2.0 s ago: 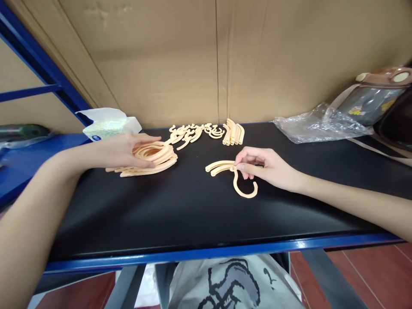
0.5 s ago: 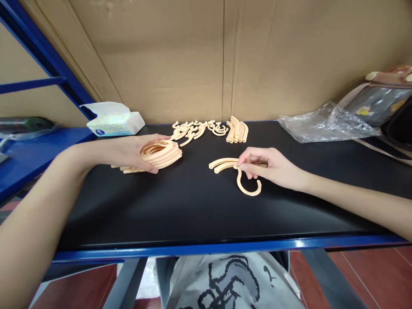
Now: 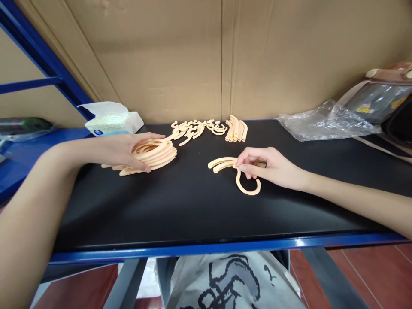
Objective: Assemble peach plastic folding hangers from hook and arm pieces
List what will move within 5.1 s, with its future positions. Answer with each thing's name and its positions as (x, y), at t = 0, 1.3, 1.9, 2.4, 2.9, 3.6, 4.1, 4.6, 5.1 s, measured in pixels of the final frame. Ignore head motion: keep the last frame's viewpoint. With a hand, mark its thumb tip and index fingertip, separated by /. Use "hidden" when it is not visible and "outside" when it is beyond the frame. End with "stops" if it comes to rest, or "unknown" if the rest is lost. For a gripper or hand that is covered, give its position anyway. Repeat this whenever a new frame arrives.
right hand: (237, 169)/(240, 170) (236, 172)/(238, 175) (236, 174)/(238, 176) (237, 176)/(237, 179) (237, 179)/(238, 183) stops

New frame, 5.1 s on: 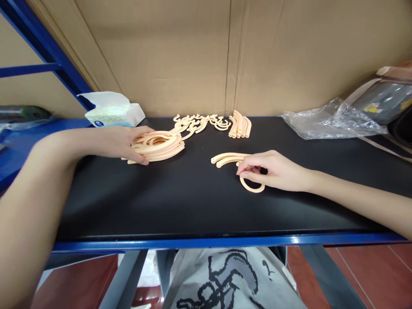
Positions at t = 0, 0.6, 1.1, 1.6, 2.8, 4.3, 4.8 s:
stack of peach folded hangers: (157, 146) (206, 156) (187, 158) (159, 151) (157, 151) (163, 150) (163, 150)
left hand: (150, 159)/(156, 136) (199, 175)/(201, 142) (177, 173)/(182, 145) (154, 167)/(161, 136) (157, 165)/(164, 139) (163, 164)/(168, 137) (165, 164)/(169, 137)
right hand: (241, 175)/(240, 178) (238, 174)/(228, 156) (239, 174)/(231, 164) (240, 176)/(234, 174) (242, 179)/(236, 179) stops

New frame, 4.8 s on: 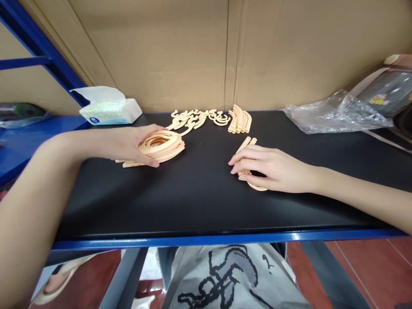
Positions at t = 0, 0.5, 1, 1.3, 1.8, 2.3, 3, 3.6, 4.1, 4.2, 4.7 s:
peach folding hanger with hook and arms: (245, 163) (245, 163) (245, 163) (245, 163) (245, 163) (245, 163) (245, 163) (245, 163) (245, 163) (245, 163) (253, 165)
left hand: (161, 161)/(166, 134) (162, 160)/(166, 132) (163, 160)/(166, 131) (163, 159)/(166, 132) (162, 160)/(165, 133) (161, 160)/(166, 134) (164, 158)/(170, 134) (165, 160)/(172, 130) (203, 140)/(204, 108) (236, 173)/(237, 153) (242, 186)/(239, 184)
right hand: (242, 177)/(234, 177) (242, 177)/(234, 176) (242, 176)/(234, 176) (242, 177)/(234, 176) (242, 177)/(234, 176) (242, 176)/(234, 176) (242, 177)/(234, 177) (242, 176)/(235, 176) (241, 176)/(236, 174) (241, 175)/(236, 171) (241, 168)/(241, 169)

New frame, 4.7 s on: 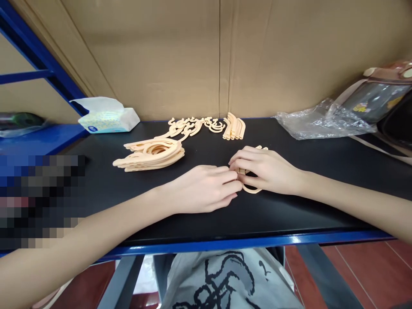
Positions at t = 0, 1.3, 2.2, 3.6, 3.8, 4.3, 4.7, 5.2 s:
peach folding hanger with hook and arms: (246, 172) (238, 172) (241, 171) (237, 172) stops
left hand: (236, 192)/(234, 190) (234, 192)/(224, 187) (230, 189)/(224, 185) (189, 126)/(170, 124) (187, 136)/(174, 133) (183, 134)/(179, 132) unknown
right hand: (235, 175)/(235, 175) (241, 158)/(236, 163) (238, 161)/(236, 163) (238, 163)/(235, 164) stops

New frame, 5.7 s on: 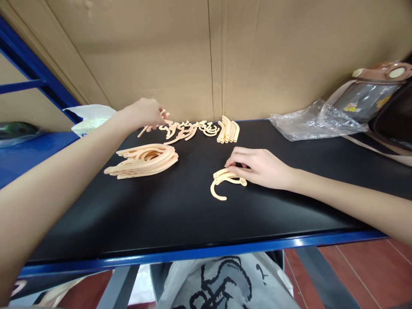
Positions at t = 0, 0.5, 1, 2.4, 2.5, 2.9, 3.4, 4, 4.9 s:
peach folding hanger with hook and arms: (231, 176) (240, 183) stops
peach hanger hook piece: (152, 126) (218, 131) (231, 171) (219, 170) (219, 170) (218, 171) (210, 174) (215, 168) (217, 171)
left hand: (168, 125)/(163, 124) (193, 135)/(207, 128) (212, 170)/(225, 167) (220, 174)/(221, 170) (220, 175)/(221, 170) (220, 175)/(222, 170) (215, 179)/(220, 164) (219, 170)/(218, 155) (219, 175)/(229, 168)
right hand: (228, 169)/(230, 171) (242, 135)/(233, 126) (230, 158)/(228, 167) (187, 124)/(180, 121) (184, 125)/(177, 124) (185, 126)/(177, 130) (208, 136)/(206, 140) (228, 165)/(224, 164) (227, 162)/(229, 163)

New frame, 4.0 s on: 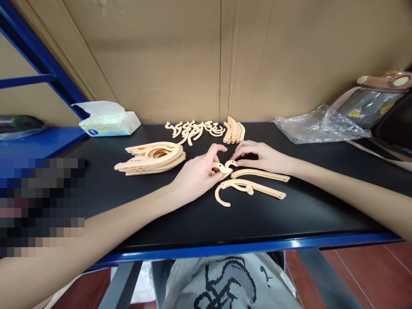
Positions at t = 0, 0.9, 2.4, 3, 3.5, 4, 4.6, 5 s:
left hand: (227, 169)/(226, 154) (228, 174)/(238, 168) (224, 173)/(228, 164) (225, 175)/(226, 172) (225, 174)/(227, 169) (224, 170)/(227, 161) (223, 172)/(221, 170) (222, 172)/(223, 168)
right hand: (236, 164)/(232, 163) (235, 161)/(236, 163) (235, 173)/(240, 172) (234, 171)/(236, 171) (233, 169)/(236, 170) (234, 171)/(235, 170) (234, 169)/(231, 166) (234, 168)/(232, 166)

